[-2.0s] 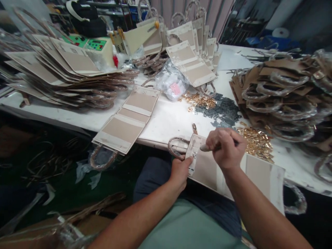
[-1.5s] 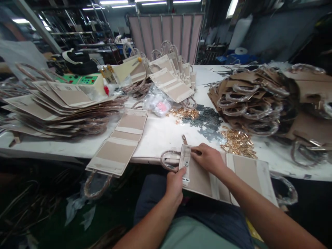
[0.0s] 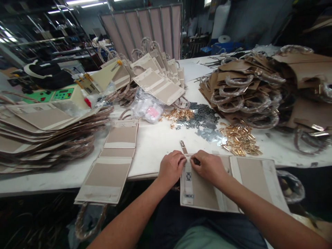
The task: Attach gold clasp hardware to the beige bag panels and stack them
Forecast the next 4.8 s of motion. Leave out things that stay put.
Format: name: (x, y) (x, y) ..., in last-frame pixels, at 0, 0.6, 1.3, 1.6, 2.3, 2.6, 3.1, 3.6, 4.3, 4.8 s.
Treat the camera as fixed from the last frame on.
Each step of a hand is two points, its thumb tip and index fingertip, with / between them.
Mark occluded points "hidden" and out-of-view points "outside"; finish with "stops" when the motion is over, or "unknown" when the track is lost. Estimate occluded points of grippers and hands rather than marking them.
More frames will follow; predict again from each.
beige bag panel with handles: (231, 184) (227, 184) (227, 183) (222, 185) (221, 184) (222, 188) stops
small grey metal backing plate: hidden hidden hidden hidden (209, 132) (187, 158) (187, 158) (187, 159) hidden hidden
left hand: (184, 158)/(185, 160) (184, 167)/(187, 159) (182, 168)/(189, 158) (182, 168)/(187, 158) (184, 169)/(186, 159) (186, 170)/(185, 157) (186, 170)/(184, 156) (186, 170)/(184, 156) (186, 170)/(184, 156) (184, 164)/(184, 152)
right hand: (193, 160)/(193, 160) (193, 166)/(191, 163) (193, 168)/(190, 163) (203, 143)/(202, 142) (209, 133)/(209, 135) (193, 160)/(191, 161) (191, 161)/(190, 162) stops

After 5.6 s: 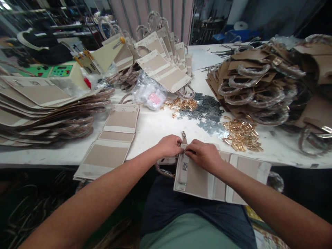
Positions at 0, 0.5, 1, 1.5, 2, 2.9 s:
slim metal hand tool: hidden hidden (205, 143) (186, 138) (191, 142) (187, 141)
right hand: (188, 152)/(188, 152) (190, 144)/(190, 144) (212, 124)/(215, 138) (174, 133)/(184, 146) (186, 127)/(193, 141) (176, 134)/(185, 147)

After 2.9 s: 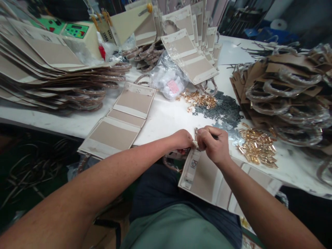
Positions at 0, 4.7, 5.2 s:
beige bag panel with handles: (226, 183) (117, 120) (117, 120)
beige bag panel with handles: hidden (140, 162) (178, 209)
left hand: (196, 146)/(191, 148) (101, 135)/(121, 109) (181, 188)/(181, 182)

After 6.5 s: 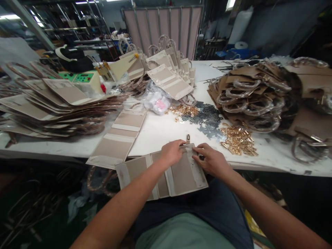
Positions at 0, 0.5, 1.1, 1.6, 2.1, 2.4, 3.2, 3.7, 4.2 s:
small grey metal backing plate: hidden hidden hidden hidden (210, 127) (196, 136) (188, 147) stops
left hand: (182, 150)/(186, 143) (185, 158)/(187, 148) (185, 157)/(187, 147) (184, 158)/(185, 147) (185, 160)/(186, 148) (186, 159)/(186, 148) (186, 154)/(188, 148) stops
right hand: (197, 157)/(194, 150) (193, 154)/(190, 147) (191, 153)/(189, 147) (209, 126)/(209, 125) (212, 126)/(211, 127) (199, 136)/(199, 137) (190, 148)/(189, 149) (188, 130)/(186, 129) (181, 123)/(179, 123)

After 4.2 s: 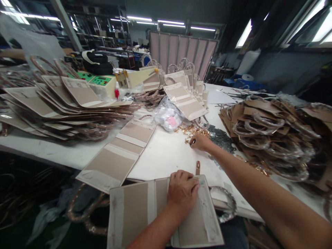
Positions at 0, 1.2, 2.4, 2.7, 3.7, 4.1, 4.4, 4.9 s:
beige bag panel with handles: (163, 214) (165, 211) (166, 212) (166, 211) (168, 208) (167, 207) (168, 210) (169, 215)
slim metal hand tool: hidden hidden (232, 190) (219, 176) (218, 176) (217, 177) stops
left hand: (197, 186)/(200, 183) (202, 186)/(201, 183) (202, 185)/(200, 184) (201, 184)/(201, 182) (202, 184)/(201, 183) (202, 184)/(202, 182) (201, 183)/(201, 181) (201, 179)/(193, 183)
right hand: (193, 146)/(191, 145) (212, 204)/(208, 202) (235, 168)/(238, 183) (230, 155)/(230, 169) (229, 156)/(230, 170) (228, 157)/(230, 171) (211, 162)/(215, 179) (210, 166)/(213, 182)

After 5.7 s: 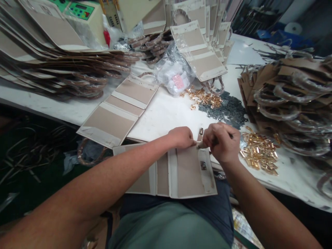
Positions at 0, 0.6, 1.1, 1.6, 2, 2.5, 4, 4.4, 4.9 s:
slim metal hand tool: (209, 142) (214, 142) (226, 141) (223, 145) (222, 145) (221, 145) (225, 164) (224, 162) (217, 162)
left hand: (196, 143)/(189, 146) (196, 142)/(189, 145) (196, 142)/(190, 144) (206, 183)/(205, 157) (196, 194)/(208, 170) (195, 195)/(209, 171) (194, 193)/(207, 169) stops
right hand: (217, 123)/(219, 142) (217, 125)/(221, 144) (226, 128)/(227, 142) (217, 132)/(221, 146) (216, 131)/(218, 146) (214, 129)/(218, 143) (230, 148)/(230, 161) (214, 146)/(216, 165) (210, 148)/(214, 166)

